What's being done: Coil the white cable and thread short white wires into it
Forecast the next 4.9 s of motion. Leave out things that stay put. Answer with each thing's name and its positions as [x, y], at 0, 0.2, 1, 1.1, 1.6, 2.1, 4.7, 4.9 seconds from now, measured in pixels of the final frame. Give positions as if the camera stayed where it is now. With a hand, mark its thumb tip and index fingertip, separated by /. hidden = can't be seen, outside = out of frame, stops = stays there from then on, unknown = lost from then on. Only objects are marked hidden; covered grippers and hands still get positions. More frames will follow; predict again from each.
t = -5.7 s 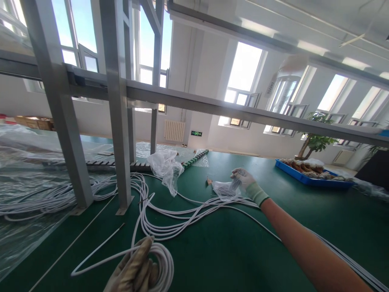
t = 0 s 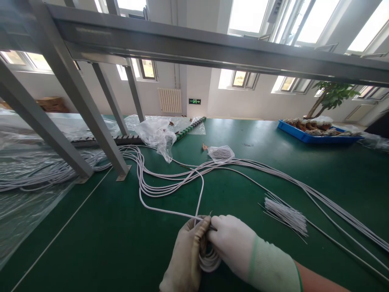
coiled white cable: [208, 254] [209, 256] [213, 268] [213, 268] [218, 252] [218, 253] [218, 256] [220, 256]
short white wire tie: [210, 228] [209, 232] [222, 241] [222, 241] [225, 233] [227, 237] [226, 234] [229, 238]
right hand: [214, 243]/[212, 240] [215, 243]/[215, 244] [225, 281]/[220, 278] [226, 286]/[225, 284] [230, 230]/[229, 235] [233, 234]/[230, 243] [230, 236]/[229, 237] [227, 241]/[231, 239]

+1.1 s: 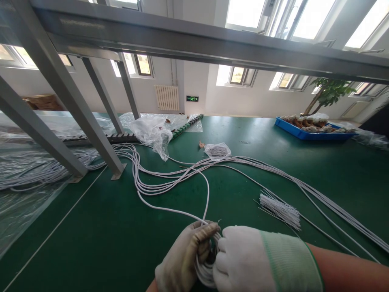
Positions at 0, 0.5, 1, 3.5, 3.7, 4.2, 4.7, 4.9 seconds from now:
coiled white cable: [207, 264] [212, 249] [212, 250] [211, 252] [212, 253] [214, 252] [205, 243] [209, 248]
short white wire tie: [217, 238] [220, 229] [221, 233] [220, 231] [223, 235] [220, 230] [215, 221] [216, 226]
left hand: [217, 245]/[218, 228] [217, 225]/[217, 221] [209, 212]/[212, 216] [216, 227]/[217, 224] [216, 219]/[217, 224] [219, 217]/[219, 223] [205, 210]/[206, 216] [206, 211]/[206, 214]
right hand: [220, 281]/[219, 279] [225, 226]/[224, 232] [227, 231]/[224, 239] [224, 232]/[223, 233] [221, 237]/[225, 235] [224, 234]/[227, 239] [224, 206]/[226, 223] [221, 227]/[217, 222]

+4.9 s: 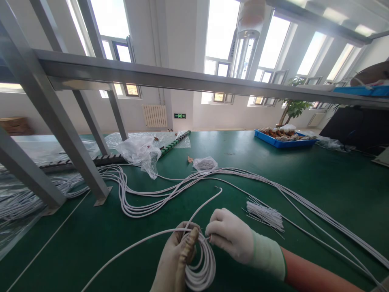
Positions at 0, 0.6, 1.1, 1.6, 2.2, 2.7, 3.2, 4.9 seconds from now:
coiled white cable: [200, 263] [196, 258] [196, 258] [195, 264] [192, 259] [193, 255] [185, 250] [175, 234]
short white wire tie: [206, 238] [204, 235] [202, 238] [201, 237] [202, 237] [202, 235] [191, 228] hidden
left hand: [195, 225]/[196, 228] [196, 225]/[194, 229] [197, 223]/[197, 234] [195, 229]/[192, 229] [197, 231]/[191, 228] [188, 222]/[192, 232] [176, 228]/[179, 223] [168, 215]/[175, 213]
right hand: [210, 238]/[207, 235] [207, 224]/[205, 230] [203, 235]/[209, 246] [206, 253]/[202, 243] [204, 238]/[200, 232] [203, 227]/[207, 237] [208, 229]/[200, 227] [180, 232]/[173, 222]

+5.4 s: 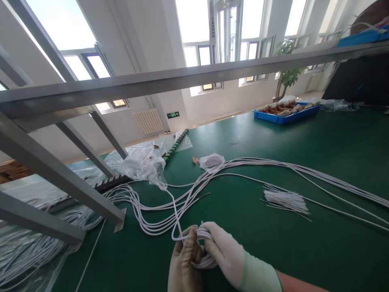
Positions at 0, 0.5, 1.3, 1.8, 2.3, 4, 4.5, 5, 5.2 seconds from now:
coiled white cable: [204, 247] [204, 252] [207, 235] [203, 245] [204, 251] hidden hidden hidden [209, 264]
short white wire tie: hidden hidden hidden hidden hidden hidden hidden [264, 188] [229, 220]
left hand: [188, 232]/[196, 227] [190, 236]/[195, 231] [194, 231]/[187, 235] [190, 237]/[194, 226] [191, 234]/[195, 225] unknown
right hand: [204, 239]/[197, 234] [206, 254]/[194, 241] [212, 237]/[202, 224] [212, 249]/[199, 232] [212, 257]/[196, 236] [295, 202]/[296, 204] [297, 201]/[296, 204] [279, 200]/[271, 195] [250, 218]/[243, 221]

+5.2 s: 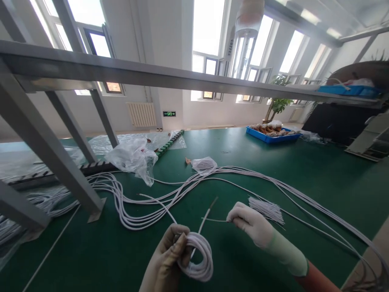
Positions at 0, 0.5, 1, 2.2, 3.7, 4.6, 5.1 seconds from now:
coiled white cable: [196, 257] [193, 263] [204, 265] [192, 264] [206, 260] [203, 272] [208, 283]
short white wire tie: [216, 221] [211, 235] [200, 256] [201, 231] [205, 236] [204, 246] [213, 252]
left hand: [186, 233]/[188, 233] [182, 234]/[186, 235] [194, 236]/[199, 238] [191, 235]/[192, 233] [208, 242]/[204, 239] [204, 244]/[200, 243] [216, 259]/[211, 252]
right hand: [236, 220]/[229, 223] [224, 223]/[218, 228] [212, 228]/[207, 230] [185, 264]/[181, 268] [208, 232]/[207, 237] [203, 249]/[204, 250] [211, 258]/[219, 258]

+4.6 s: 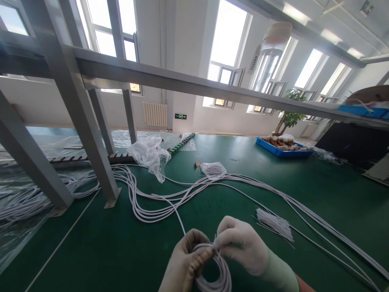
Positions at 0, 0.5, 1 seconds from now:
coiled white cable: [213, 270] [219, 281] [214, 233]
short white wire tie: [215, 246] [222, 254] [221, 220]
left hand: [215, 243]/[209, 243] [229, 258]/[222, 253] [209, 224]/[202, 209]
right hand: [215, 248]/[214, 249] [221, 259]/[228, 261] [220, 239]/[225, 240]

